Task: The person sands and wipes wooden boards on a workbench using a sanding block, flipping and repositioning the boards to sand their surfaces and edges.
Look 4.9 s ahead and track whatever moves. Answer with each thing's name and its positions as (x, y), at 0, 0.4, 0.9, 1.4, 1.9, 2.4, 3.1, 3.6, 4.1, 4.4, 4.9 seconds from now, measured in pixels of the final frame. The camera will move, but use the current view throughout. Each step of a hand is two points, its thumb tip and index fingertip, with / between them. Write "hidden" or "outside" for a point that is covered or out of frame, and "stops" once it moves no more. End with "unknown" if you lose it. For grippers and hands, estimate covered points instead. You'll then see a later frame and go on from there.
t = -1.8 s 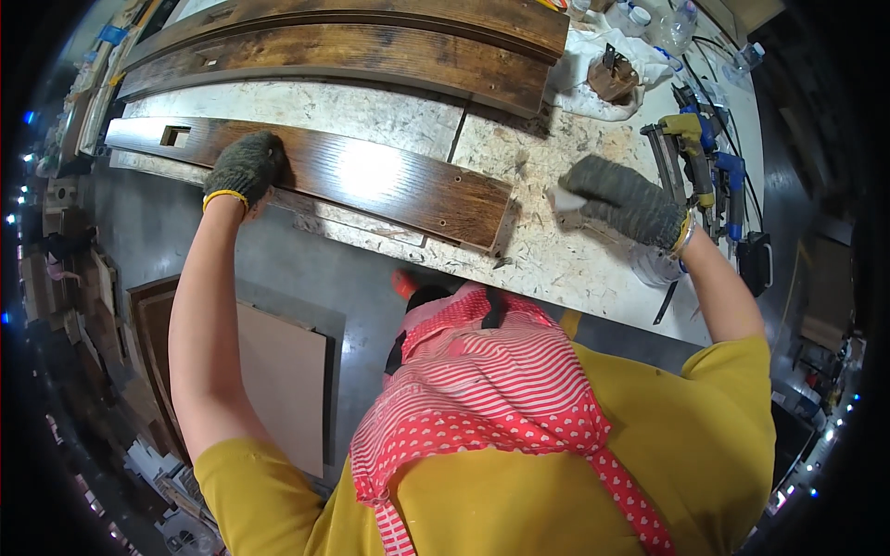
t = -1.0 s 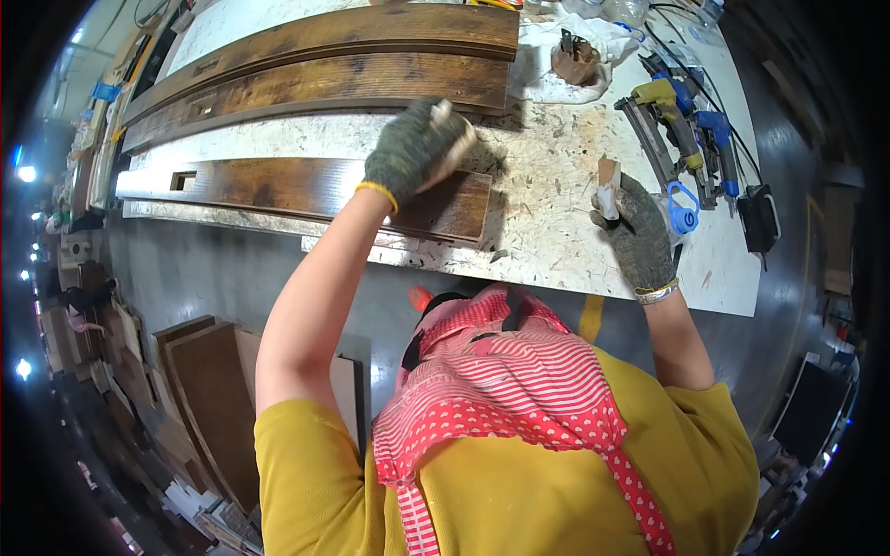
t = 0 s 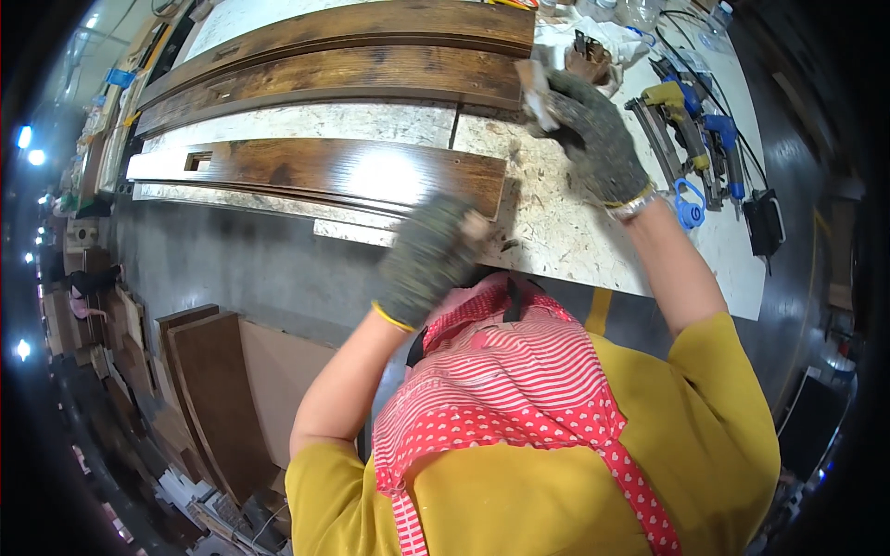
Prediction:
small white and tan sanding block: (534, 93) (451, 126) (442, 128) (440, 131) (455, 126) (491, 126) (386, 127) (427, 126) (421, 126) (417, 126) (327, 119)
stained wiping rag: (477, 229) (497, 257) (358, 229) (322, 206) (280, 189) (243, 176) (250, 179) (189, 182) (218, 177) (184, 182) (191, 173)
left hand: (480, 239)/(476, 213) (492, 263)/(497, 228) (354, 224)/(343, 198) (329, 201)/(318, 184) (283, 180)/(273, 177) (248, 176)/(239, 173) (254, 180)/(251, 174) (196, 181)/(190, 176) (218, 176)/(211, 171) (188, 179)/(182, 177) (189, 171)/(187, 169)
right hand: (553, 98)/(532, 80) (459, 144)/(450, 119) (452, 126)/(437, 121) (454, 125)/(439, 119) (461, 128)/(461, 117) (495, 131)/(505, 116) (386, 133)/(399, 114) (424, 132)/(440, 116) (417, 133)/(438, 118) (412, 131)/(430, 117) (320, 126)/(339, 110)

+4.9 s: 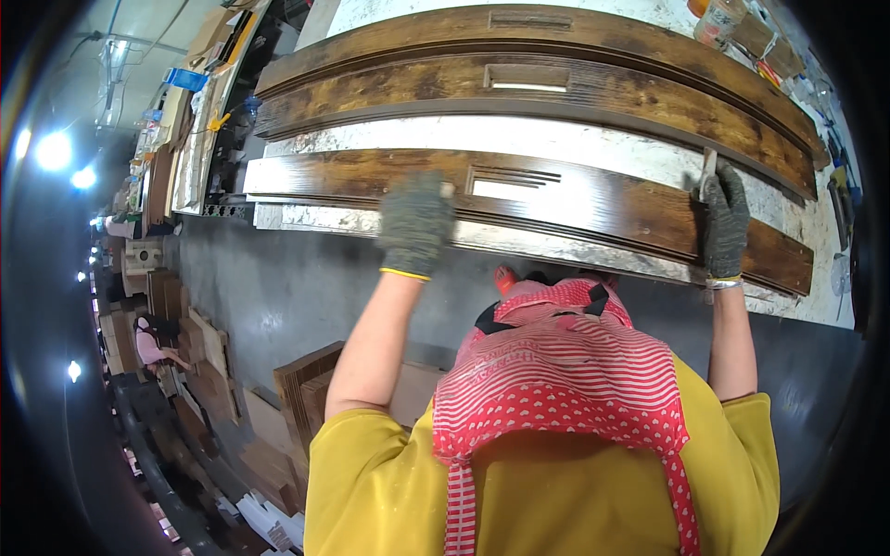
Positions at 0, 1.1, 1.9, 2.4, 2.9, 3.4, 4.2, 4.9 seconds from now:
small white and tan sanding block: (706, 172) (565, 123) (606, 138) (607, 137) (610, 142) (605, 143) (600, 141) (580, 138)
stained wiping rag: (446, 192) (411, 186) (257, 185) (241, 188) (262, 176) (251, 172) (283, 157) (319, 142)
left hand: (445, 189)/(432, 184) (402, 187)/(396, 179) (254, 186)/(250, 183) (245, 187)/(239, 183) (255, 178)/(251, 172) (252, 174)/(250, 170) (262, 145)/(262, 144) (313, 150)/(314, 135)
right hand: (710, 182)/(714, 166) (565, 134)/(575, 114) (606, 147)/(620, 129) (605, 146)/(620, 132) (610, 151)/(624, 134) (607, 152)/(621, 136) (598, 154)/(614, 134) (575, 146)/(592, 128)

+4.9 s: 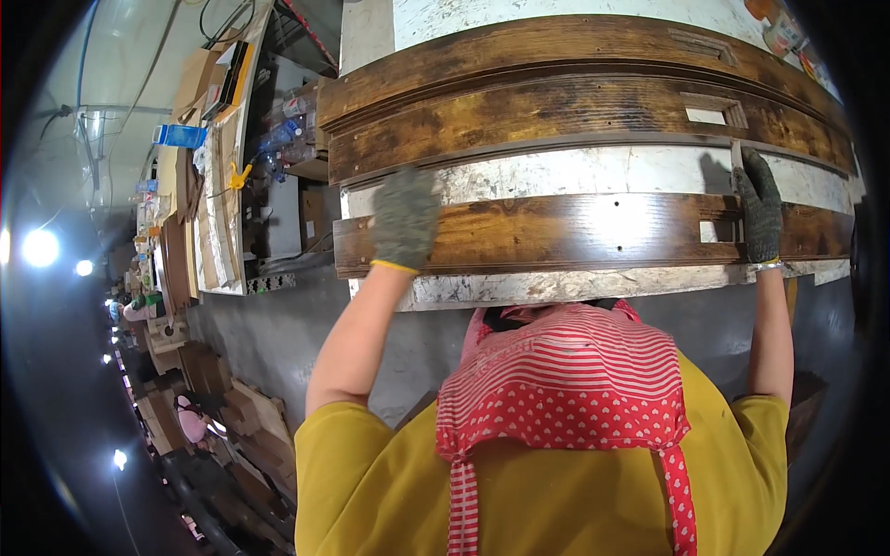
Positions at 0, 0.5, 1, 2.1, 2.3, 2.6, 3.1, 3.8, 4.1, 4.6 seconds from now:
long dark-stained wooden board with slot: (647, 228) (647, 228) (647, 228) (695, 194) (698, 170) (700, 185) (694, 203) (770, 218) (783, 217) (786, 222)
small white and tan sanding block: (737, 163) (737, 163) (728, 156) (804, 187) (814, 177) (820, 221) (825, 272) hidden hidden (852, 245)
stained wiping rag: (434, 183) (447, 161) (537, 171) hidden hidden hidden (661, 221) (782, 227) (798, 243) (795, 244)
left hand: (429, 195)/(421, 174) (454, 172)/(446, 152) (540, 139)/(536, 127) (697, 202)/(689, 183) (705, 200)/(701, 182) (702, 231)/(702, 221) (675, 206)/(677, 181) (789, 206)/(787, 181) (805, 230)/(797, 212) (800, 228)/(792, 206)
right hand: (739, 173)/(742, 152) (738, 172)/(741, 150) (728, 167)/(733, 147) (814, 192)/(798, 170) (823, 192)/(808, 162) (825, 237)/(813, 207) (831, 293)/(824, 268) unknown

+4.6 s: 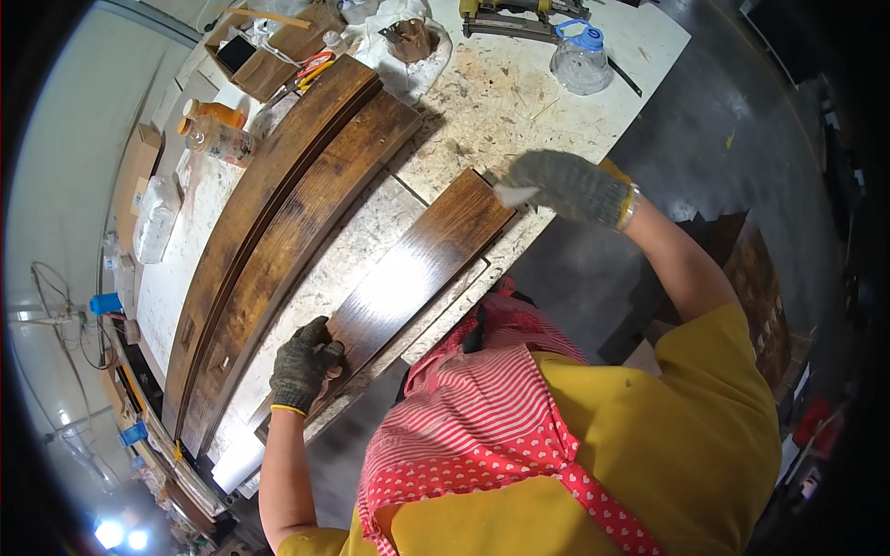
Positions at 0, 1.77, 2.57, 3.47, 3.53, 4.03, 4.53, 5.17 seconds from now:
small white and tan sanding block: (513, 195) (467, 108) (443, 44) (423, 33) (428, 33) (428, 41) (409, 34) (421, 50)
stained wiping rag: (331, 375) hidden (352, 62) (350, 93) (354, 95) (357, 88) stops
left hand: (337, 347)/(325, 329) (357, 44)/(339, 47) (363, 43)/(369, 40) (365, 62)/(367, 62) (366, 64)/(372, 62) (369, 47)/(365, 50) (375, 37)/(365, 41) (369, 41)/(360, 54)
right hand: (530, 200)/(510, 177) (488, 96)/(467, 99) (459, 35)/(448, 43) (439, 23)/(421, 22) (444, 26)/(425, 24) (427, 47)/(423, 29) (410, 42)/(414, 28) (429, 40)/(418, 39)

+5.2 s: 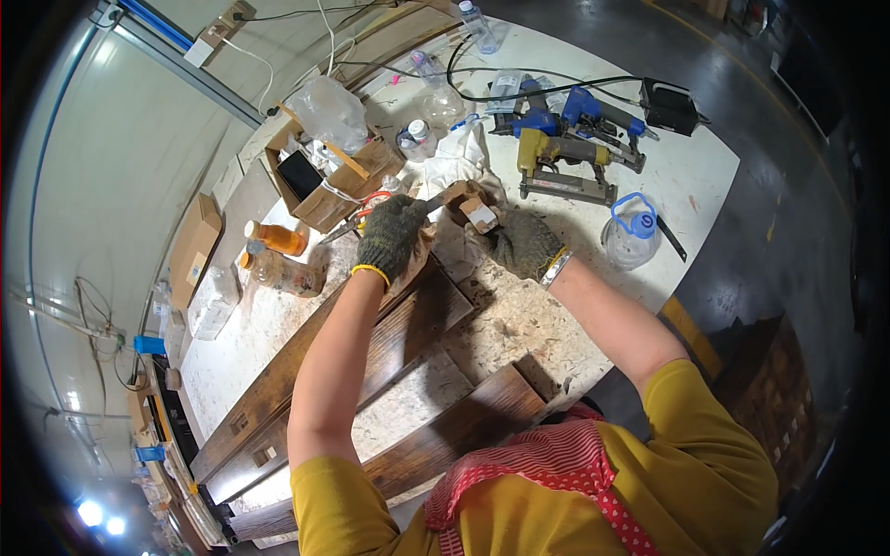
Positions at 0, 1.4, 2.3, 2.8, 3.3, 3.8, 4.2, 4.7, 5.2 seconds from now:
long dark-stained wooden board with slot: (406, 461) (406, 461) (383, 464) (396, 419) (372, 477) (355, 470) (355, 470) (341, 479) (322, 496)
small white and tan sanding block: (478, 214) (631, 428) (510, 425) (436, 421) (459, 486) (548, 402) (414, 482) (435, 471) (408, 492)
stained wiping rag: (417, 253) (350, 422) (337, 496) (320, 492) (304, 489) (307, 492) (309, 494) (311, 496) (304, 507)
left hand: (428, 208)/(420, 214) (361, 403)/(362, 390) (329, 476)/(328, 469) (322, 467)/(318, 458) (291, 472)/(291, 464) (303, 494)/(296, 484) stops
right hand: (487, 204)/(476, 200) (617, 450)/(621, 428) (511, 437)/(520, 413) (444, 434)/(445, 417) (452, 507)/(465, 480) (539, 412)/(559, 395) (415, 492)/(419, 478) (437, 475)/(437, 465) (409, 499)/(412, 488)

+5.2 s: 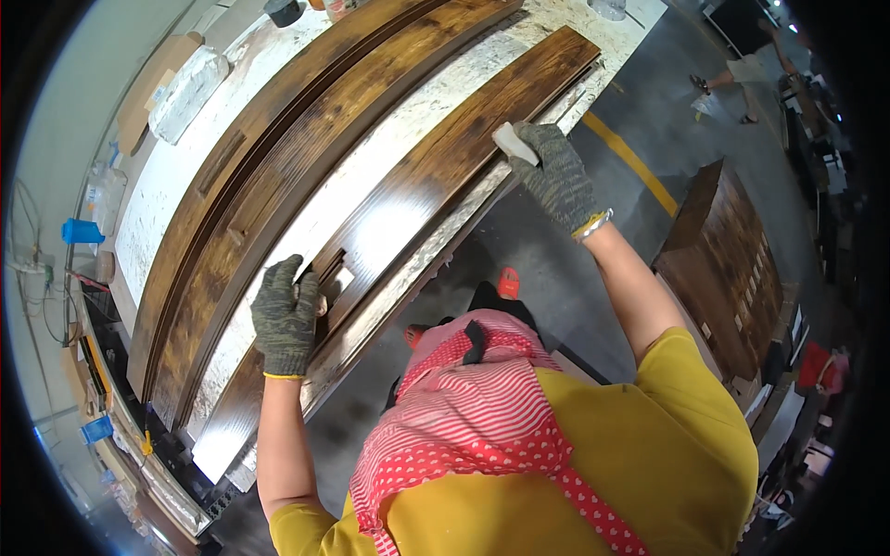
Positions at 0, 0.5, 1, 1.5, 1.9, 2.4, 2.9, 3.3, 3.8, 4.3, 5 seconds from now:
long dark-stained wooden board with slot: (362, 243) (351, 266) (340, 271) (320, 295) (323, 297) (314, 304) (288, 340) (254, 391) (261, 382) (244, 410) (240, 412)
small white and tan sanding block: (513, 145) (423, 244) (381, 295) (319, 374) (329, 346) (326, 337) (294, 375) (267, 423) (234, 457) (225, 472) (220, 474)
stained wiping rag: (321, 304) (244, 421) (245, 419) (246, 414) (227, 452) (226, 450) (227, 447) (213, 448) (204, 461) (204, 456) (212, 445)
left hand: (309, 278)/(297, 261) (231, 395)/(223, 387) (232, 395)/(225, 388) (232, 393)/(222, 379) (218, 435)/(208, 418) (216, 432)/(206, 415) (217, 431)/(207, 414) (203, 437)/(194, 418) (202, 451)/(197, 442) (203, 447)/(202, 441) (205, 438)/(207, 431)
right hand: (515, 161)/(520, 131) (423, 269)/(419, 239) (385, 303)/(383, 284) (329, 387)/(317, 361) (339, 356)/(325, 339) (332, 347)/(325, 326) (300, 389)/(294, 368) (268, 437)/(264, 412) (240, 471)/(236, 449) (236, 483)/(227, 473) (236, 486)/(222, 475)

